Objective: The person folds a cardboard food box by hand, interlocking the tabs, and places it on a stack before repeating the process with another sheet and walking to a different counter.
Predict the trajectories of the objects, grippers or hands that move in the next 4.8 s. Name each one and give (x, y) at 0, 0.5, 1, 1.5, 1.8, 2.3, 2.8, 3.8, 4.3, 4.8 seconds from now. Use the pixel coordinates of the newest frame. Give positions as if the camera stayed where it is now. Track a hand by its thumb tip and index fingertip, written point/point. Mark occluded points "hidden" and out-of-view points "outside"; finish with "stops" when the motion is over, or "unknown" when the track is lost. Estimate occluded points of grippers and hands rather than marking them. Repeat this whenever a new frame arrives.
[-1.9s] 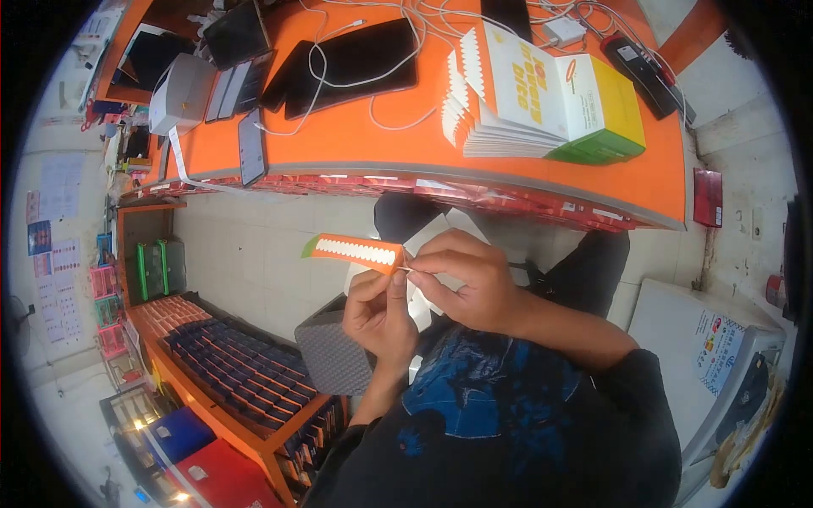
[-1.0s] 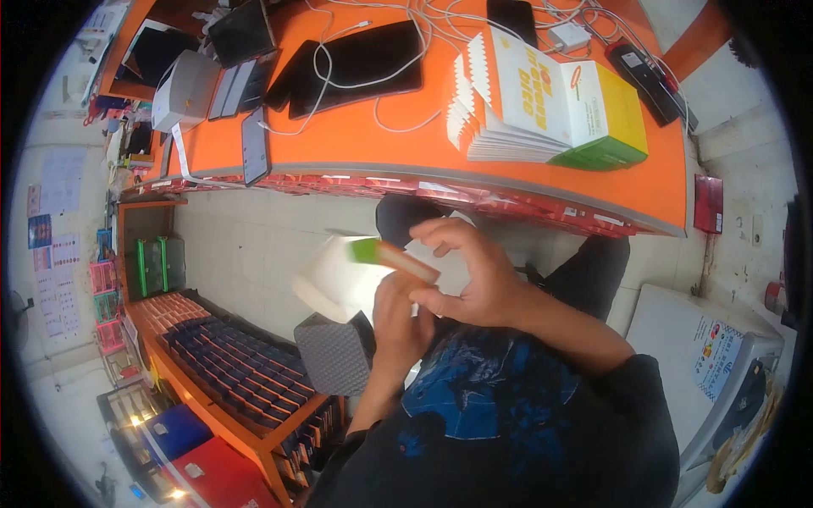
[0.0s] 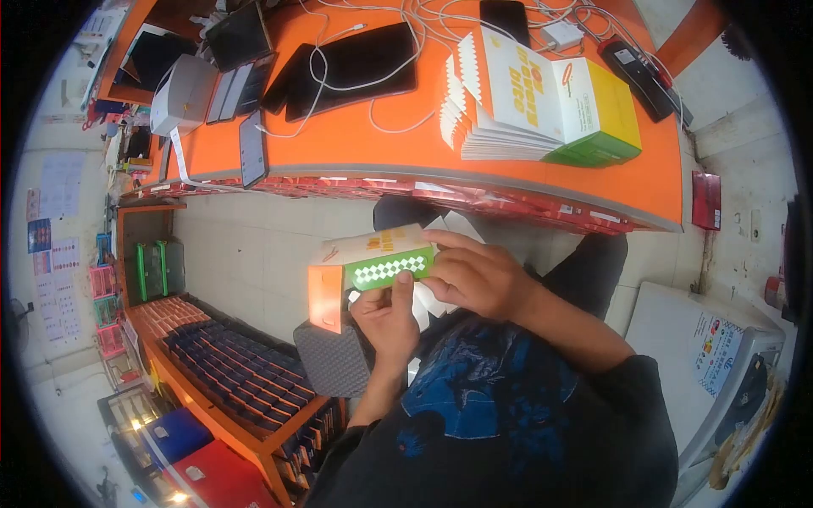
printed cardboard food box: (371, 263) (369, 253) (369, 245) (373, 244) (406, 247) (426, 297) (431, 282) (676, 183) (614, 79) (572, 87)
left hand: (401, 272)/(404, 262) (414, 269)/(411, 254) (413, 266)/(406, 253) (392, 273)/(371, 256) (364, 281)/(349, 259) (383, 243)/(403, 241) (387, 247)/(403, 233) (489, 348)/(452, 235) (495, 221)/(457, 154) (529, 173)/(517, 115)
right hand: (435, 281)/(430, 267) (437, 256)/(433, 250) (430, 267)/(428, 257) (428, 283)/(428, 255) (448, 275)/(435, 245) (416, 247)/(443, 252) (419, 210)/(439, 222) (603, 235)/(614, 182) (591, 107)/(628, 69) (594, 106)/(632, 63)

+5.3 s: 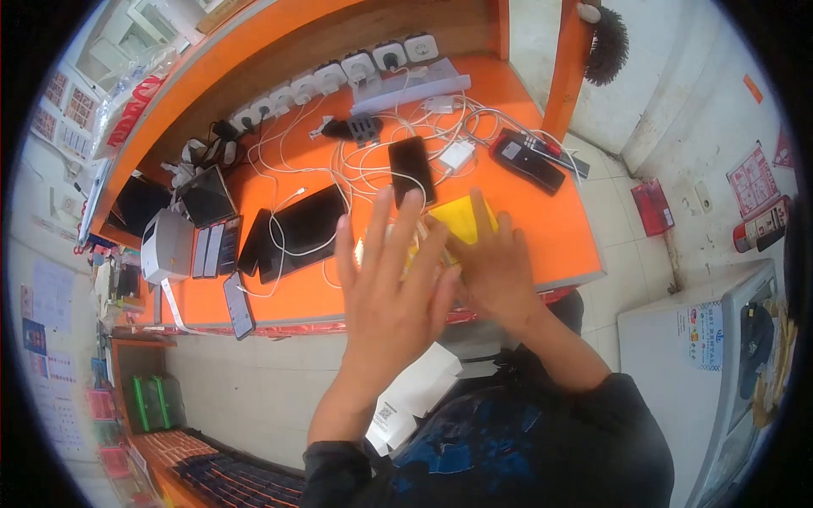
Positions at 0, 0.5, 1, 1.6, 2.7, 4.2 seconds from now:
printed cardboard food box: (445, 226) (431, 238) (430, 242) (438, 238) stops
printed cardboard food box: (417, 391) (417, 391) (417, 391) (400, 377) (341, 384) (361, 370)
left hand: (444, 270)/(432, 229) (414, 274)/(383, 242) (438, 283)/(401, 237) (447, 391)/(429, 375) (324, 414)/(320, 402) (367, 385)/(363, 374)
right hand: (432, 276)/(436, 219) (440, 263)/(434, 220) (444, 269)/(443, 225) (476, 338)/(474, 324) (381, 417)/(367, 402) (383, 380)/(375, 371)

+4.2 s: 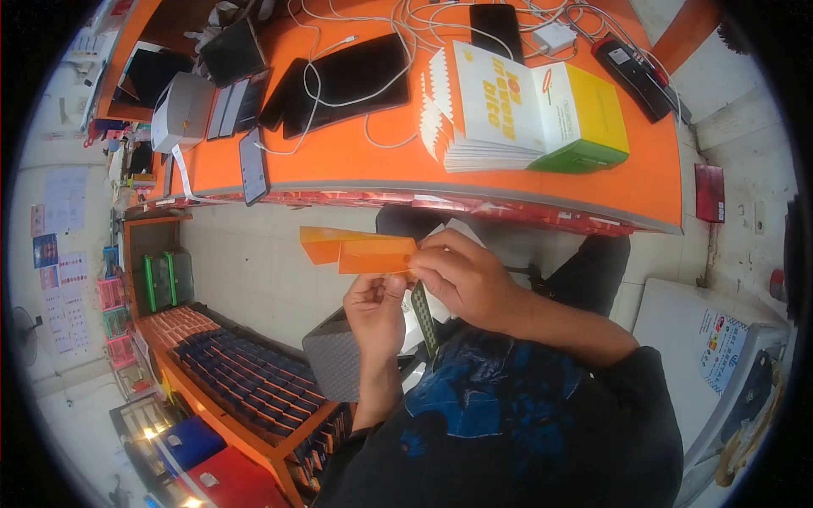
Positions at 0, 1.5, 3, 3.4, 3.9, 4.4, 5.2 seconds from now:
printed cardboard food box: (396, 258) (392, 245) (395, 265) (409, 268) (398, 255) (375, 268) (375, 250)
left hand: (397, 277)/(395, 262) (370, 262)/(369, 266) (377, 281)/(388, 265) (377, 261)/(400, 259) (403, 265)/(403, 246) (422, 271)/(419, 256) (419, 269)/(414, 255)
right hand: (421, 276)/(416, 262) (427, 277)/(418, 263) (437, 289)/(417, 282) (443, 296)/(435, 285) (444, 285)/(436, 274) (444, 264)/(439, 256) (443, 266)/(445, 254)

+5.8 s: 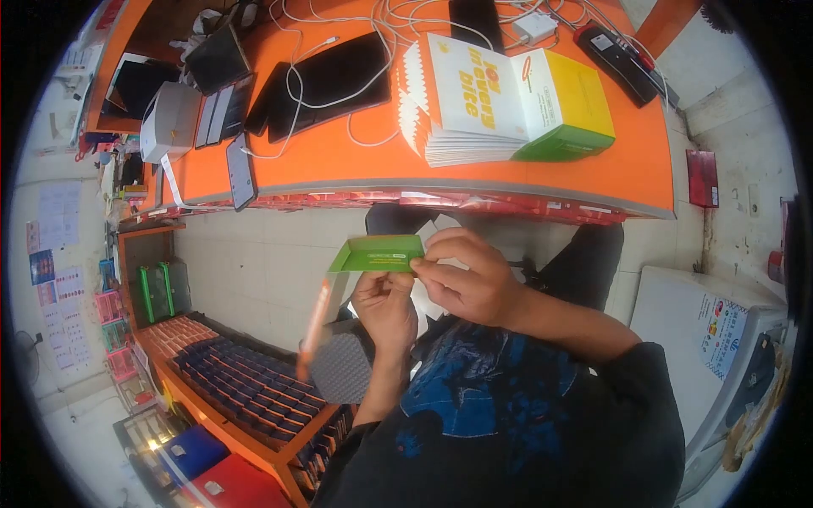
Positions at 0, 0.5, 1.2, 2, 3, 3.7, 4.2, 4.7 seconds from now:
printed cardboard food box: (362, 260) (374, 259) (353, 283) (369, 278) (392, 258) (364, 274) (368, 266) (369, 266)
left hand: (406, 271)/(398, 255) (327, 253)/(373, 232) (394, 260)/(385, 247) (408, 276)/(404, 260) (332, 270)/(334, 264) (380, 291)/(375, 284) (402, 284)/(396, 276) (410, 287)/(403, 275)
right hand: (427, 276)/(424, 265) (435, 279)/(433, 272) (429, 261)/(427, 251) (435, 267)/(428, 256) (428, 283)/(423, 224) (410, 293)/(405, 275) (415, 285)/(412, 273) (415, 294)/(418, 277)

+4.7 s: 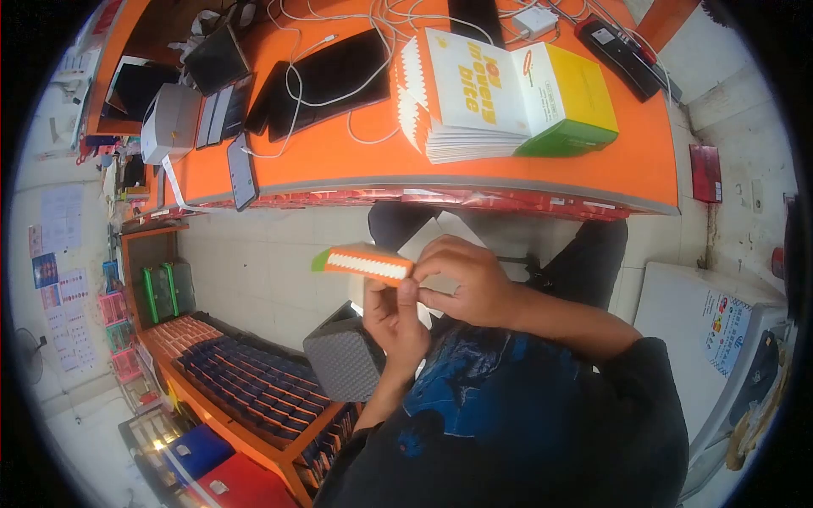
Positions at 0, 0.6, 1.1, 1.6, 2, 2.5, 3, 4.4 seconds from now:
printed cardboard food box: (371, 264) (384, 266) (381, 256) (371, 255) (369, 256) (394, 239) (437, 283) (635, 291)
left hand: (412, 285)/(405, 274) (357, 267)/(379, 250) (396, 266)/(406, 258) (419, 265)/(417, 251) (411, 267)/(405, 254) (366, 274)/(345, 259) (398, 264)/(395, 258) (666, 311)/(649, 289)
right hand: (417, 292)/(420, 275) (431, 295)/(424, 286) (434, 279)/(435, 261) (435, 255)/(435, 249) (427, 272)/(427, 264) (435, 276)/(429, 244) (429, 260)/(440, 245) (680, 324)/(663, 299)

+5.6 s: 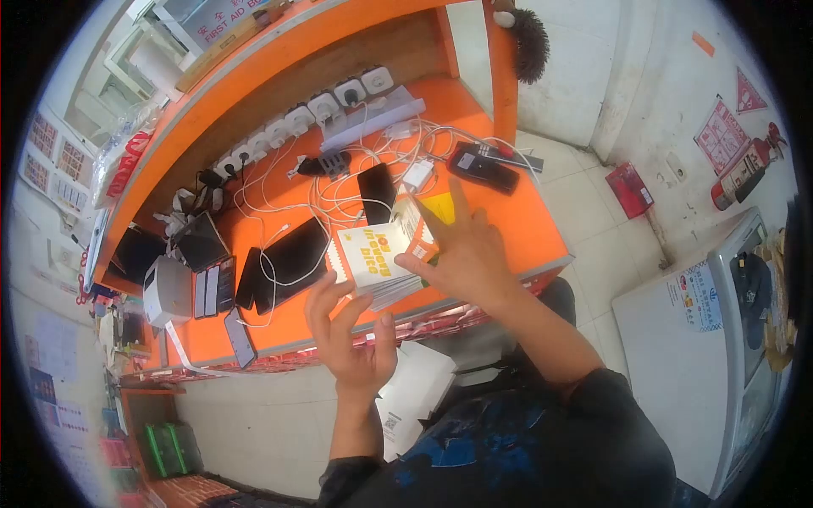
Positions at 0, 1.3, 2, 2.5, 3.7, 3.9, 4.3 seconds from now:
printed cardboard food box: (404, 241) (402, 250) (421, 242) stops
printed cardboard food box: (414, 391) (414, 391) (414, 391) (401, 389) (332, 377) (333, 383) (335, 365)
left hand: (383, 312)/(369, 296) (393, 282)/(367, 254) (438, 338)/(415, 319) (436, 396)/(427, 396) (334, 406)/(324, 396) (353, 394)/(336, 387) (377, 393)/(359, 382)
right hand: (405, 257)/(418, 197) (408, 263)/(402, 226) (454, 285)/(453, 254) (450, 384)/(445, 343) (378, 396)/(364, 392) (380, 398)/(366, 387) (377, 387)/(367, 373)

